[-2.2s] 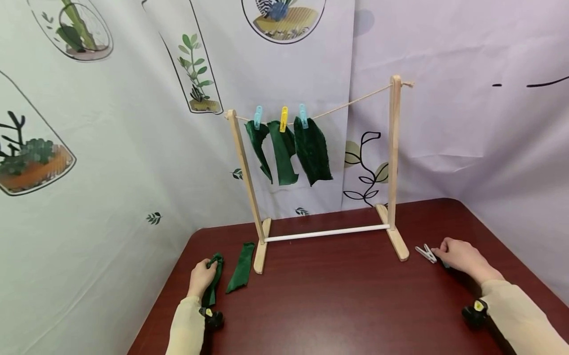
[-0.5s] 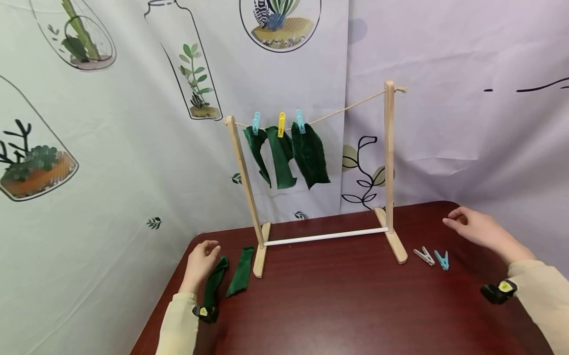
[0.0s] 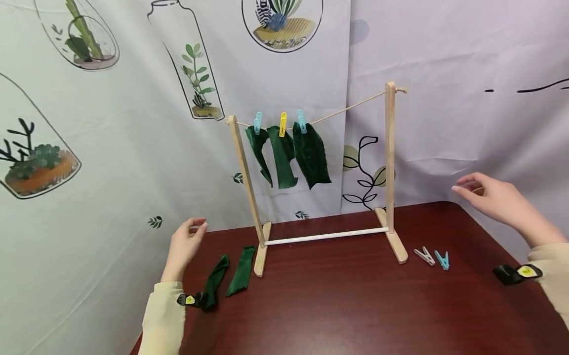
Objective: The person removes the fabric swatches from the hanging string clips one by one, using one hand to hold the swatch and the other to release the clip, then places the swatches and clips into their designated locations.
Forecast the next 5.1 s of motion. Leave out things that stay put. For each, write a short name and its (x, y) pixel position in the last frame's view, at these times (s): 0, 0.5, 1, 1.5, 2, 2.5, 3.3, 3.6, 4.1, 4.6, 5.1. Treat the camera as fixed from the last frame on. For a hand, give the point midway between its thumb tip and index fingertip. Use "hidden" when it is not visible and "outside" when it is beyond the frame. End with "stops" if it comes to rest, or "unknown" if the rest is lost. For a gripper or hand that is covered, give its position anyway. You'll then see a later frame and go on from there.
green fabric swatch: (284, 158) (284, 158) (284, 158) (284, 158) (284, 158) (284, 158) (290, 156) (292, 156) (295, 156) stops
left hand: (199, 223) (208, 216) (235, 203) (255, 189) (272, 179) (282, 175) (300, 177) (307, 180) (314, 182) (319, 183) (321, 186)
right hand: (457, 187) (448, 182) (437, 182) (431, 180) (429, 173) (419, 163) (389, 142) (384, 132) (350, 114) (322, 106) (309, 114)

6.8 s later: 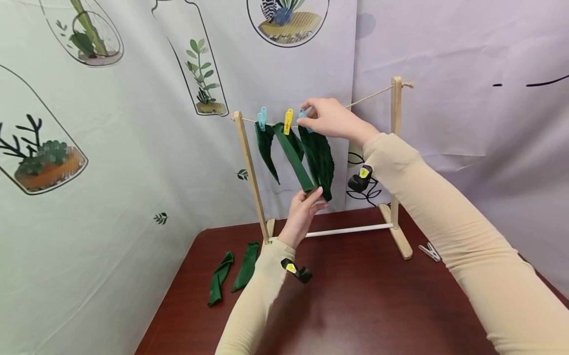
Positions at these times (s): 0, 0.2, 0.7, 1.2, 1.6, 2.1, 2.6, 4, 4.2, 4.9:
wide dark green fabric swatch: (320, 162) (323, 161) (325, 158) (325, 157) (320, 156) (319, 158) (318, 158) (304, 164) (304, 165) (290, 182)
light blue clothespin: (304, 117) (306, 117) (305, 117) (302, 116) (307, 119) (308, 121) (309, 125) (335, 106) (343, 107) (398, 120)
green fabric swatch: (294, 159) (295, 157) (293, 146) stops
left hand: (319, 189) (325, 187) (311, 164) (304, 147) (306, 146) (303, 148) (302, 148) (294, 158) (292, 159) (276, 167)
right hand: (296, 113) (297, 112) (296, 113) (295, 112) (298, 110) (298, 113) (300, 115) (331, 99) (339, 99) (395, 106)

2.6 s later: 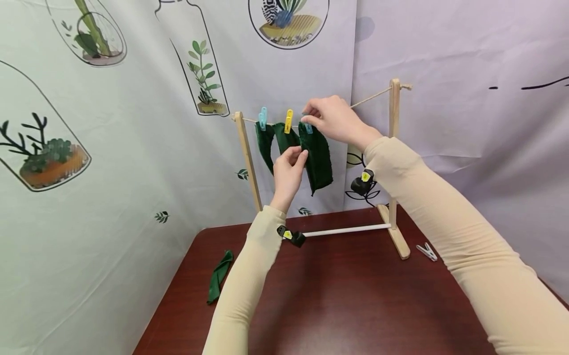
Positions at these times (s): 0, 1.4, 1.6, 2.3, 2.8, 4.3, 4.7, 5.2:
wide dark green fabric swatch: (317, 159) (304, 164) (304, 165) (290, 182) (258, 197) (199, 259) (203, 264) (205, 266)
light blue clothespin: (309, 125) (334, 108) (342, 108) (396, 121) (458, 133) (495, 226) (481, 247) (472, 260)
left hand: (302, 148) (294, 158) (292, 159) (275, 166) (239, 177) (178, 245) (181, 250) (184, 251)
right hand: (300, 116) (330, 101) (338, 101) (393, 108) (462, 115) (493, 214) (475, 236) (466, 249)

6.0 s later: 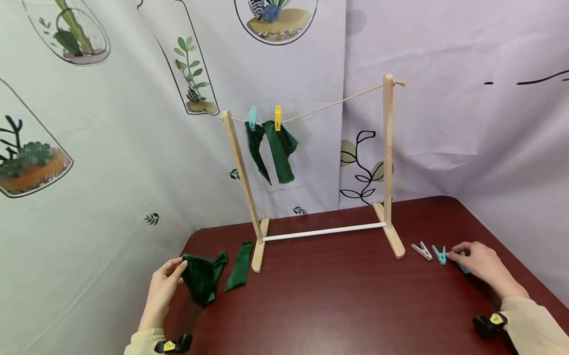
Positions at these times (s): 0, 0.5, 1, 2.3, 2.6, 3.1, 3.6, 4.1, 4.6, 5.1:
wide dark green fabric swatch: (200, 277) (203, 279) (203, 282) (209, 287) (210, 286) (210, 289) (209, 287) (184, 270) (194, 283) (194, 284)
left hand: (177, 263) (180, 264) (182, 267) (199, 274) (201, 274) (204, 268) (198, 271) (172, 260) (186, 271) (187, 276)

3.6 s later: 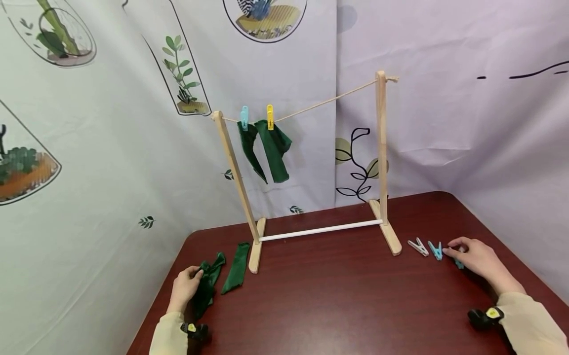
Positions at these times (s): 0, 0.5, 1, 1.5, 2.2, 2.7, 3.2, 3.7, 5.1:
wide dark green fabric swatch: (204, 290) (178, 274) (189, 287) (190, 287) (190, 289) (184, 287) stops
light blue clothespin: (460, 259) (459, 260) (459, 259) (459, 260) (458, 259) (455, 259) (447, 256) stops
left hand: (194, 274) (167, 264) (182, 274) (183, 279) (188, 278) (188, 265) (212, 239) (252, 213) (260, 152)
right hand: (449, 250) (450, 249) (449, 249) (449, 250) (448, 251) (454, 244) (446, 223) (416, 201) (321, 111)

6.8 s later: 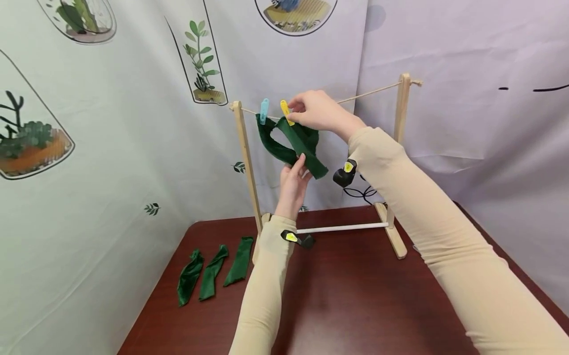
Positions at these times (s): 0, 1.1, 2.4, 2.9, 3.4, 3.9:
green fabric swatch: (304, 147) (299, 143) (293, 147) (291, 147) (294, 164) (292, 167)
yellow clothespin: (287, 112) (289, 111) (289, 113) (288, 113) (291, 110) (299, 107)
left hand: (300, 152) (293, 135) (281, 136) (280, 136) (280, 138) (278, 141)
right hand: (283, 109) (280, 104) (281, 105) (280, 103) (283, 98) (291, 101)

